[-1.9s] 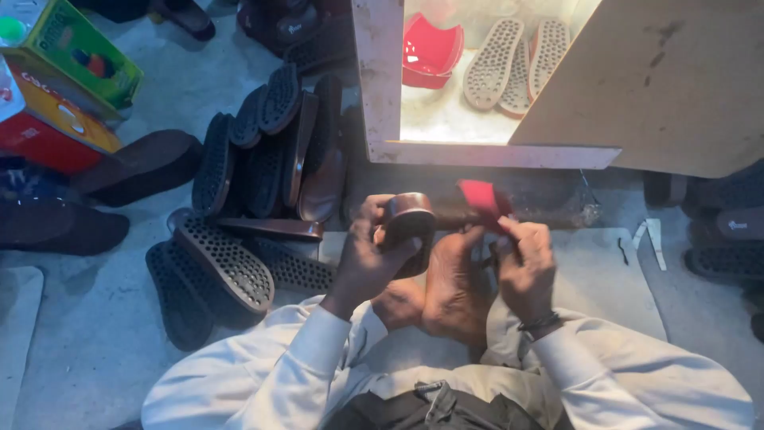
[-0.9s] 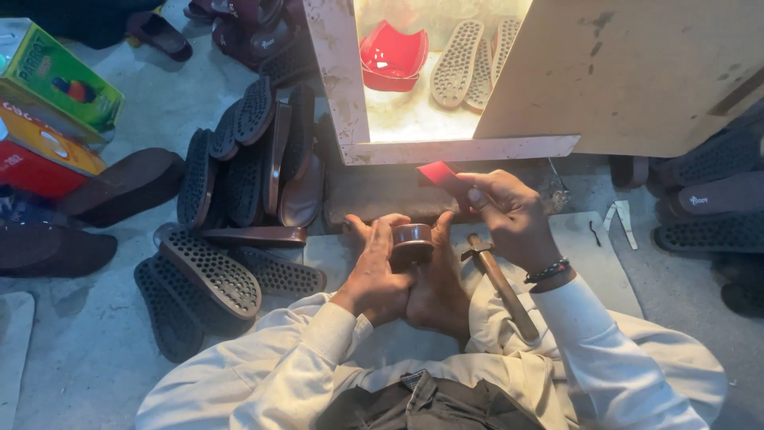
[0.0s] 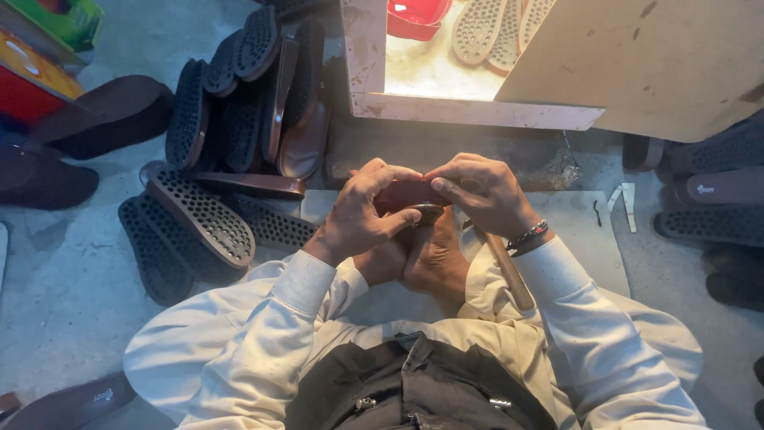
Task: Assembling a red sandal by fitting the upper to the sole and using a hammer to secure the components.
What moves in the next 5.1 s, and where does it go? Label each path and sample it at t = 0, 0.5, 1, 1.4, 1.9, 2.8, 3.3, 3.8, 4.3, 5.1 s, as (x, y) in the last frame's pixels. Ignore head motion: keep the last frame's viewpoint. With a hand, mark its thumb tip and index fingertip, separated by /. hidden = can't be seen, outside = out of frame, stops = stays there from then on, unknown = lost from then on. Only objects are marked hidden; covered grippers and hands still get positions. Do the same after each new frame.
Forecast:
brown perforated sandal sole: (420, 217) (419, 219) (417, 219) (411, 220) (424, 220) (412, 281) (395, 296) (400, 298) (411, 287) (409, 291)
red sandal upper with brooch: (408, 193) (407, 195) (405, 195) (401, 195) (414, 207) (400, 285) (404, 263) (404, 265) (401, 262) (398, 268)
left hand: (420, 215)/(422, 177) (421, 212)/(418, 180) (418, 211)/(417, 183) (419, 210)/(418, 183) (422, 228)/(419, 202) (423, 333)/(402, 264) (421, 334)/(398, 287) (421, 325)/(402, 274) (417, 309)/(414, 283) (408, 268)/(406, 276)
right hand: (434, 183)/(427, 179) (433, 185)/(426, 183) (426, 192)/(423, 184) (422, 194)/(420, 181) (434, 192)/(442, 184) (419, 280)/(422, 289) (396, 287)/(400, 277) (392, 282)/(398, 274) (396, 255)/(404, 251) (396, 258)/(404, 256)

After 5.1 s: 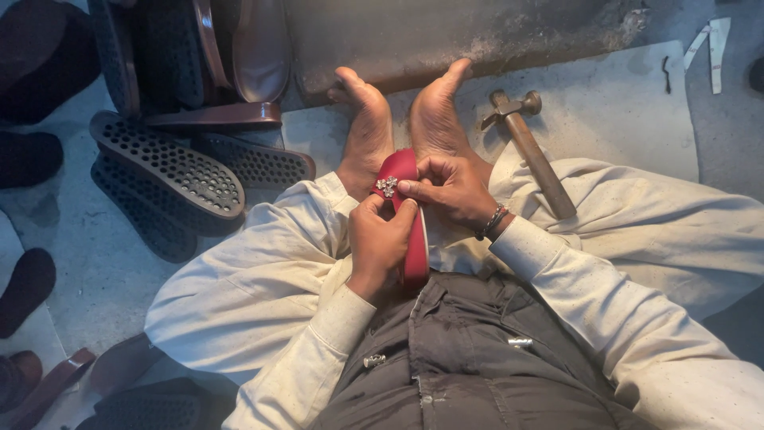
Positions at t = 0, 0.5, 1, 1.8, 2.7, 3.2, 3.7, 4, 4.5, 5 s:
brown perforated sandal sole: (418, 225) (407, 212) (405, 202) (402, 200) (394, 210) (411, 219) (409, 214) (408, 210) (407, 206) (407, 202)
red sandal upper with brooch: (402, 201) (396, 196) (400, 206) (401, 214) (417, 216) (428, 221) (427, 222) (425, 213) (425, 206) (426, 201)
left hand: (412, 201)/(411, 211) (409, 212)/(409, 213) (385, 169)/(363, 154) (401, 157)/(398, 167) (426, 299)/(382, 231) (435, 283)/(405, 227) (428, 275)/(409, 222) (429, 275)/(408, 221) (426, 259)/(408, 223) (421, 249)/(408, 227)
right hand: (399, 188)/(408, 184) (401, 202)/(409, 146) (403, 200)/(411, 153) (402, 160)/(406, 159) (425, 247)/(441, 230) (432, 239)/(432, 233) (424, 251)/(438, 268) (424, 229)/(432, 233) (425, 215)/(434, 216) (422, 208)/(437, 212)

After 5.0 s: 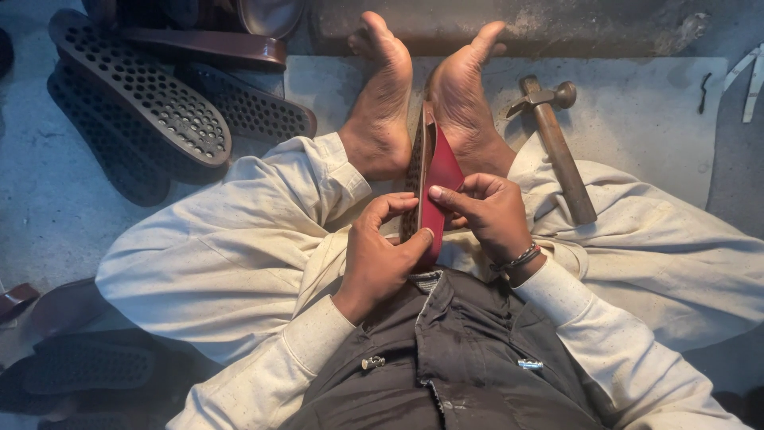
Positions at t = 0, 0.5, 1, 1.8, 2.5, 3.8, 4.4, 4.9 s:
brown perforated sandal sole: (419, 179) (420, 178) (430, 168) (428, 156) (449, 154) (367, 190) (348, 192) (412, 326)
red sandal upper with brooch: (439, 182) (434, 184) (437, 200) (436, 187) (443, 207) (383, 156) (350, 166) (419, 394)
wooden-handled hammer: (554, 141) (554, 141) (554, 141) (554, 141) (554, 141) (346, 232) (332, 264) (456, 106)
left hand: (427, 233)/(416, 207) (422, 193)/(417, 150) (423, 194)/(425, 140) (445, 147)/(437, 126) (467, 155)/(456, 143) (397, 258)/(383, 208) (404, 215)/(362, 156) (445, 289)/(453, 190)
right hand: (433, 189)/(448, 195) (431, 174)/(451, 200) (461, 134)/(457, 119) (458, 127)/(457, 116) (475, 142)/(531, 126) (402, 258)/(379, 218) (385, 275)/(358, 251) (552, 378)/(450, 160)

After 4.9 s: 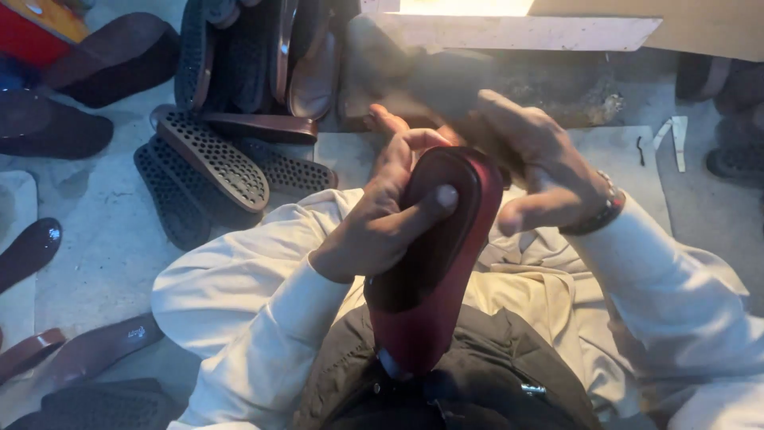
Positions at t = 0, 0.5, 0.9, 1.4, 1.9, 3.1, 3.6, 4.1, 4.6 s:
brown perforated sandal sole: (424, 245) (348, 231) (328, 257) (348, 248) (390, 260) (361, 160) (359, 170) (399, 198) (387, 205)
red sandal upper with brooch: (432, 299) (373, 253) (361, 281) (377, 282) (398, 312) (392, 137) (328, 139) (388, 151) (385, 160)
wooden-handled hammer: (442, 102) (353, 330) (351, 348) (460, 244) (465, 181) (491, 189) (459, 235) (480, 201) (495, 171)
left hand: (444, 197)/(445, 154) (350, 193)/(355, 172) (325, 222)/(327, 215) (333, 186)/(327, 172) (396, 176)/(393, 164) (341, 199)/(337, 180) (385, 178)/(364, 172) (424, 213)/(390, 190) (414, 210)/(400, 196)
right hand: (510, 222)/(441, 130) (392, 337)/(364, 269) (396, 354)/(360, 301) (433, 269)/(427, 244) (423, 185)/(432, 188) (468, 181)/(466, 173) (422, 231)/(440, 214) (444, 204)/(445, 191) (488, 187)/(489, 171)

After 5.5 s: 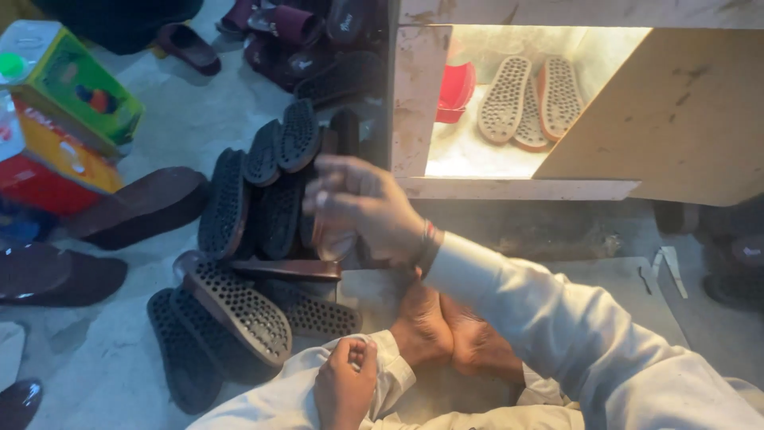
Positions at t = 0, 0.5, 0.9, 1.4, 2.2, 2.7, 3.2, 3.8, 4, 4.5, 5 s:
red sandal upper with brooch: (455, 90) (455, 90) (432, 98) (434, 95) (515, 149) (473, 261) (490, 264) (515, 265) (492, 271) (507, 271) (564, 248)
brown perforated sandal sole: (559, 98) (559, 98) (559, 98) (559, 98) (559, 98) (559, 98) (559, 98) (571, 90) (571, 106) (468, 279) (473, 295)
left hand: (372, 346)/(365, 355) (467, 282)/(462, 281) (470, 284)/(451, 297) (465, 287)/(447, 300) (469, 276)/(462, 279) (453, 257)/(450, 252) (513, 162)/(510, 160) (573, 118)/(551, 110) (556, 113)/(559, 116) (473, 289)/(457, 253) (490, 318)/(480, 294)
right hand: (327, 194)/(325, 159) (465, 109)/(459, 105) (402, 110)/(425, 112) (426, 94)/(423, 108) (481, 164)/(486, 152) (502, 299)/(517, 279) (467, 314)/(467, 307) (471, 315)/(466, 309) (471, 312)/(467, 310) (513, 322)/(503, 306) (587, 285)/(589, 261)

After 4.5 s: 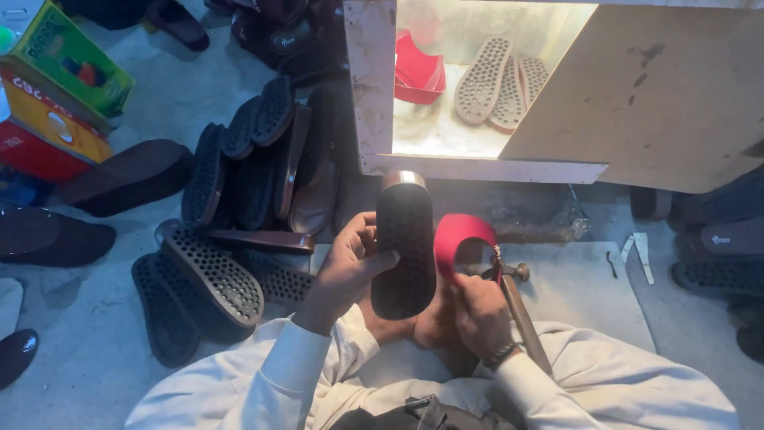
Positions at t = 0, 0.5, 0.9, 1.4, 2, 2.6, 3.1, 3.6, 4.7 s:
red sandal upper with brooch: (463, 245) (502, 226) (427, 239) (418, 267) (410, 273) (411, 273) (417, 272) (425, 283) (426, 352)
brown perforated sandal sole: (403, 245) (423, 265) (421, 269) (422, 289) (415, 290) (416, 289) (415, 291) (417, 301) (425, 386)
left hand: (403, 253)/(397, 221) (438, 286)/(430, 263) (423, 289)/(404, 238) (413, 260)/(424, 250) (419, 291)/(421, 257) (422, 288)/(421, 260) (421, 288)/(425, 259) (424, 301)/(429, 275) (435, 418)/(424, 344)
right hand: (460, 291)/(452, 276) (514, 253)/(518, 231) (451, 235)/(443, 221) (437, 256)/(431, 248) (433, 262)/(430, 256) (437, 269)/(429, 262) (430, 277)/(425, 266) (432, 281)/(434, 276) (417, 347)/(418, 351)

